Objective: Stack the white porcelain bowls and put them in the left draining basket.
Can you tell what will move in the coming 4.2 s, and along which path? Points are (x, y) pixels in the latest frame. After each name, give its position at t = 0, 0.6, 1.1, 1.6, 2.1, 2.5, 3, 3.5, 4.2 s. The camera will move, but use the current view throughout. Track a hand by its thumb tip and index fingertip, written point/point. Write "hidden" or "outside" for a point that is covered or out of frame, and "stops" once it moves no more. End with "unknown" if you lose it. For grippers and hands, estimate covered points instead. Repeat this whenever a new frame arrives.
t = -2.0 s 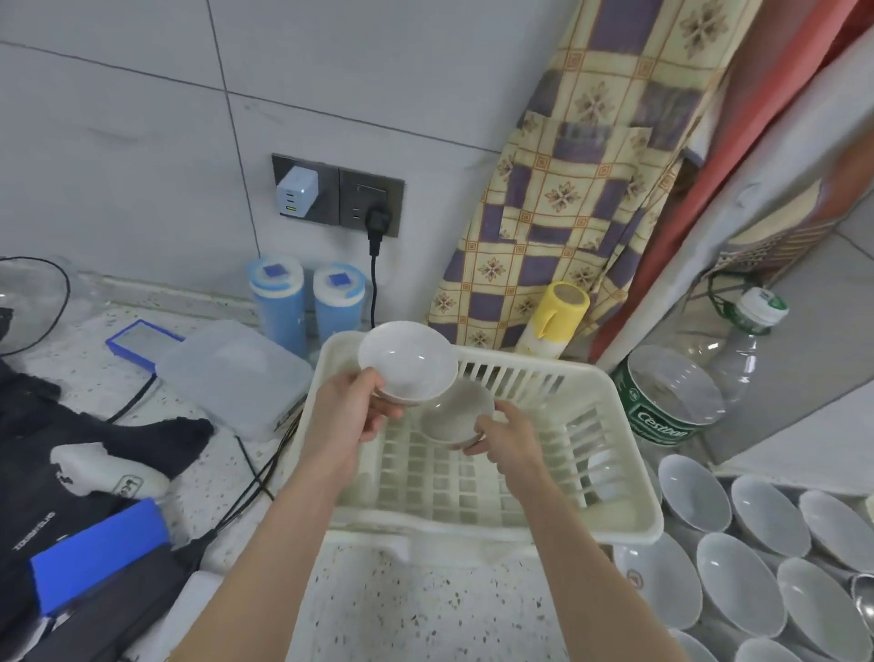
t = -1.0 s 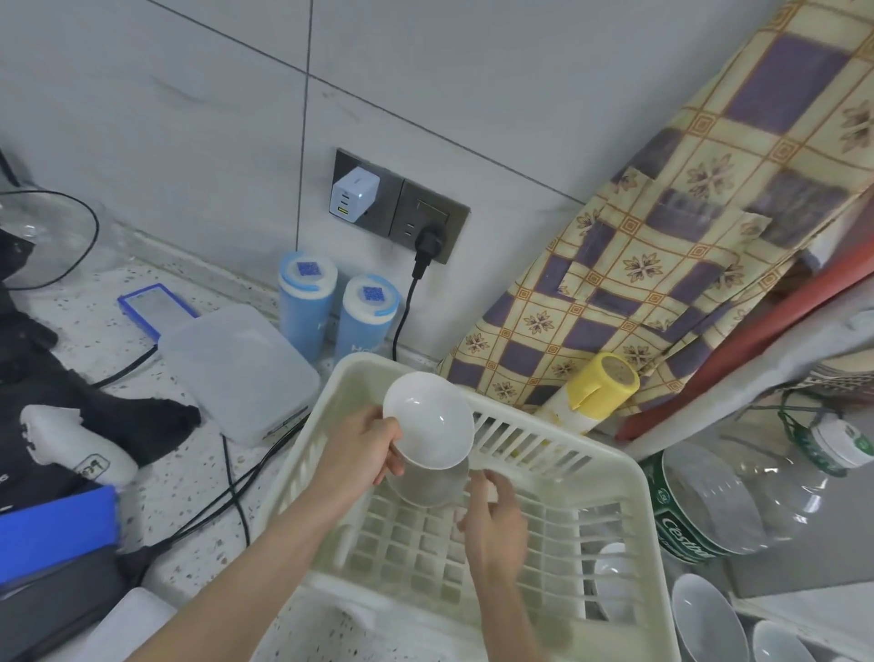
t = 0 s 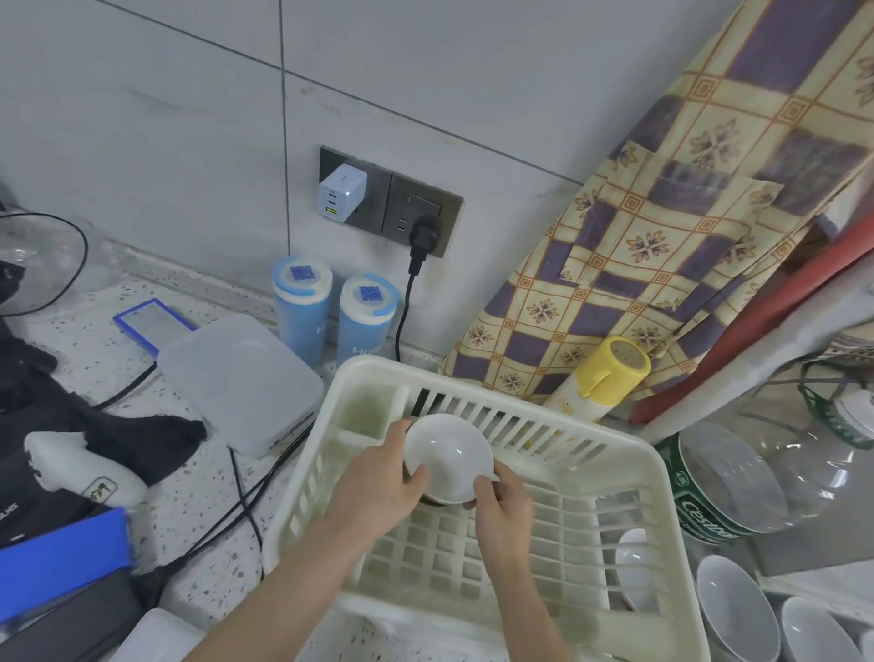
left hand: (424, 457)/(413, 412) (438, 487)/(414, 428) (433, 485)/(407, 414) (420, 472)/(412, 448) (484, 570)/(491, 532) outside outside outside outside
right hand: (479, 482)/(470, 456) (472, 477)/(473, 449) (469, 470)/(458, 468) (471, 464)/(459, 473) (577, 659)/(561, 632) outside outside outside outside

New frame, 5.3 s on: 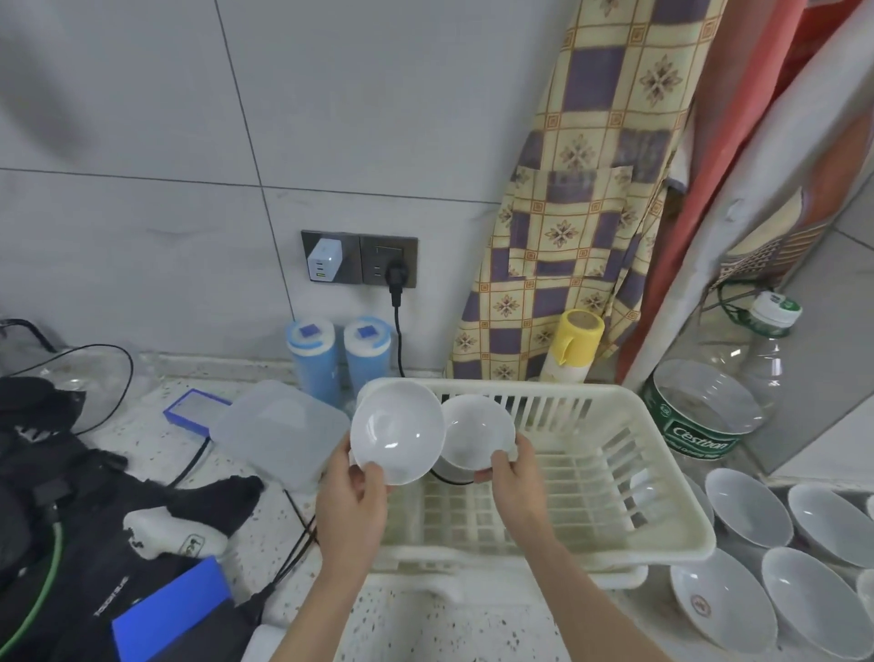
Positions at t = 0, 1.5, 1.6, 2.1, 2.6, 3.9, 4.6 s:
white porcelain bowl: (397, 431) (401, 422) (416, 421) (458, 438) (462, 441) (460, 438) (458, 435)
left hand: (370, 463)/(363, 430) (371, 447)/(382, 430) (382, 441)/(395, 430) (430, 447)/(436, 431) (448, 453)/(432, 411) (456, 461)/(428, 409) (441, 455)/(444, 440)
right hand: (497, 454)/(503, 432) (484, 453)/(495, 443) (491, 447)/(500, 440) (489, 458)/(483, 441) (492, 459)/(490, 439) (499, 450)/(474, 467) (500, 460)/(494, 455)

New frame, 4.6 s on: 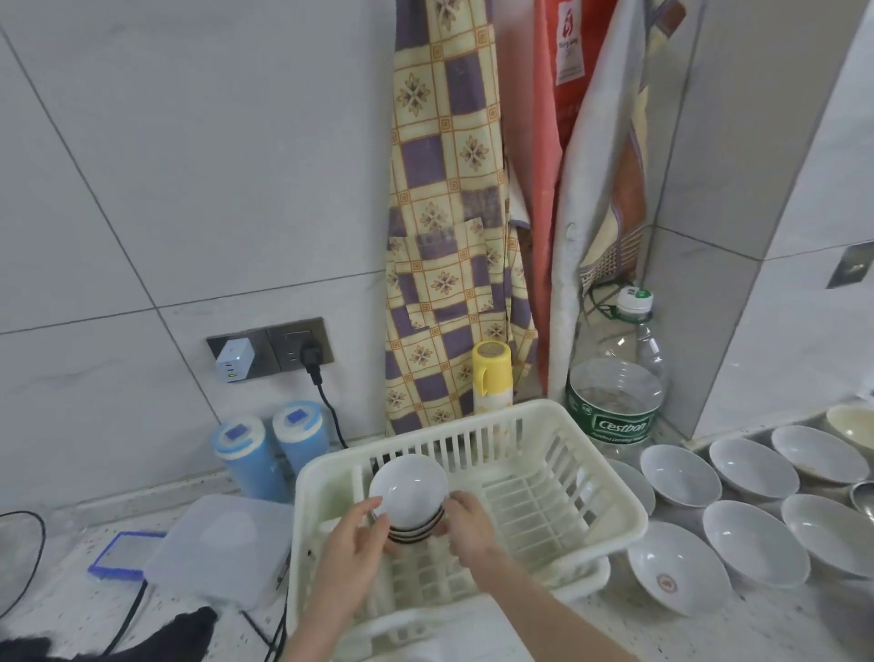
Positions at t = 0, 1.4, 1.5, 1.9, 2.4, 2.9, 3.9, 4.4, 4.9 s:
white bowl with red emblem: (679, 566) (671, 570) (668, 570) (678, 582) (653, 575) (461, 517) (429, 478) (430, 480) (465, 480)
white porcelain bowl: (755, 543) (777, 544) (775, 543) (797, 552) (756, 456) (564, 457) (510, 467) (514, 466) (554, 452)
left hand: (386, 517)/(387, 501) (677, 602)/(673, 607) (672, 605)/(671, 606) (673, 626)/(674, 619) (626, 624)/(628, 610) (444, 564)/(442, 549) (415, 509)/(415, 494) (415, 507)/(413, 497) (445, 504)/(451, 497)
right hand: (447, 503)/(443, 501) (787, 575)/(773, 580) (782, 576)/(771, 578) (801, 593)/(785, 593) (743, 497)/(738, 497) (572, 471)/(571, 456) (527, 494)/(524, 482) (529, 491)/(523, 485) (525, 451)/(513, 463)

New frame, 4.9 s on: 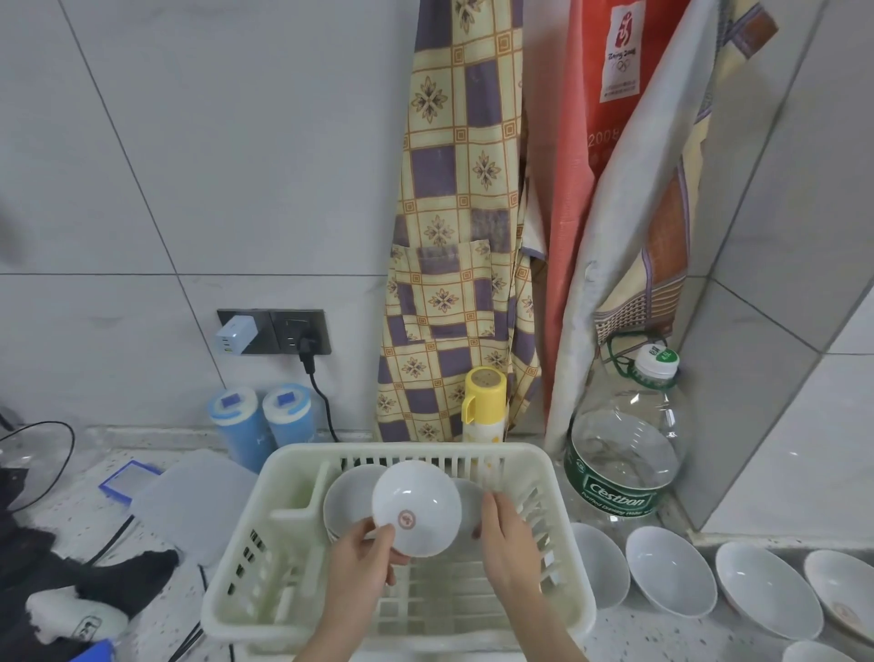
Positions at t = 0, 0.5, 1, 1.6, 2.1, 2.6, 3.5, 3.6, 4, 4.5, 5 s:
white bowl with red emblem: (417, 508) (460, 498) (457, 500) (458, 512) stops
white porcelain bowl: (601, 566) (601, 566) (601, 566) (601, 566) (601, 566) (601, 566) (601, 566) (601, 566) (601, 566) (602, 577) (660, 654)
white porcelain bowl: (671, 571) (671, 571) (671, 571) (671, 571) (671, 571) (671, 571) (671, 571) (671, 571) (671, 571) (674, 575) (753, 579)
left hand: (386, 528)/(394, 523) (436, 506)/(442, 520) (428, 518)/(420, 525) (429, 530)/(440, 538) (428, 537)/(438, 535) (433, 534)/(437, 534) (614, 654)/outside (634, 655)/outside (594, 596)/(598, 602) (593, 620)/(592, 602) outside/(612, 658)
right hand: (486, 496)/(472, 504) (496, 511)/(484, 511) (492, 517)/(491, 497) (494, 521)/(498, 498) (486, 527)/(490, 526) (479, 517)/(492, 522) (714, 650)/(702, 644) (723, 644)/(710, 641) (698, 613)/(688, 616) (694, 617)/(679, 615) (778, 632)/(757, 625)

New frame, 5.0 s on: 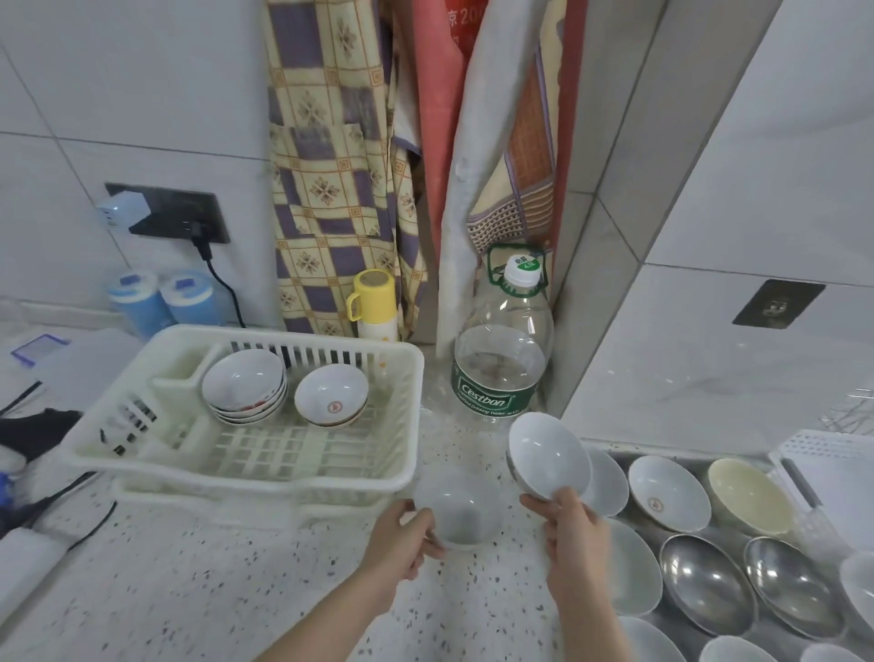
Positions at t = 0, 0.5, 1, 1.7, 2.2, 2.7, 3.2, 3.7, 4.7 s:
white porcelain bowl: (457, 508) (363, 426) (224, 403) (228, 369) (224, 369) (212, 364) (210, 367) (216, 368) (290, 379)
white porcelain bowl: (549, 457) (507, 401) (365, 390) (341, 378) (332, 383) (333, 388) (333, 391) (334, 390) hidden
left hand: (427, 526)/(429, 513) (333, 452)/(343, 444) (205, 432)/(204, 415) (214, 396)/(206, 375) (209, 397)/(205, 376) (200, 394)/(196, 375) (200, 394)/(191, 375) (204, 394)/(199, 377) (270, 394)/(267, 379)
right hand: (556, 498)/(543, 492) (508, 446)/(499, 446) (377, 424)/(364, 425) (356, 405)/(345, 408) (344, 404)/(357, 389) (343, 402)/(362, 390) (343, 405)/(354, 397) (342, 400)/(364, 394) (347, 388)/(328, 385)

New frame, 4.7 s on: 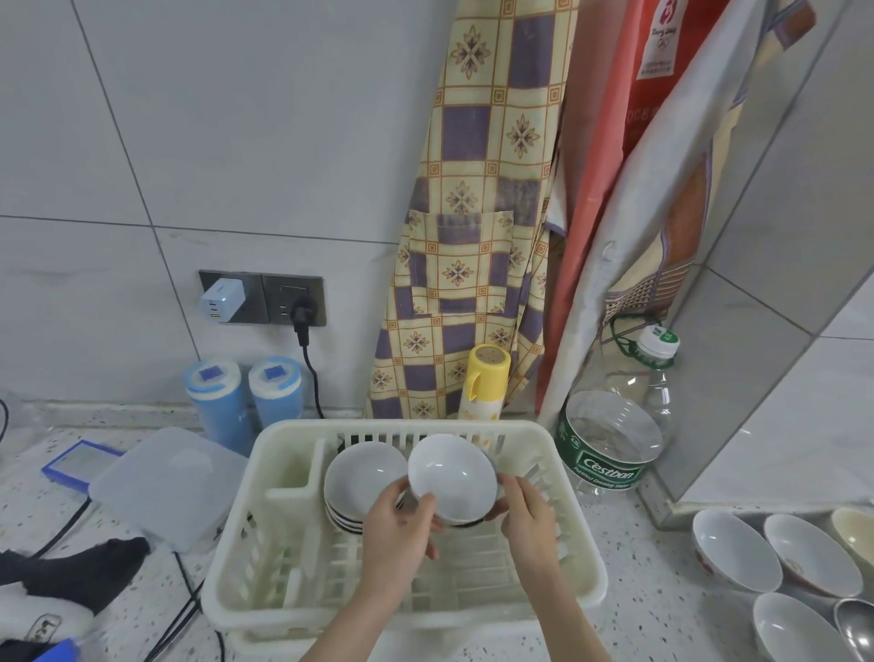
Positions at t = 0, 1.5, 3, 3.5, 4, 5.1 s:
left hand: (428, 499)/(427, 481) (441, 508)/(417, 489) (457, 545)/(461, 544) outside outside outside
right hand: (504, 481)/(485, 480) (491, 486)/(503, 480) (556, 520)/(542, 500) (818, 652)/(796, 628) outside outside

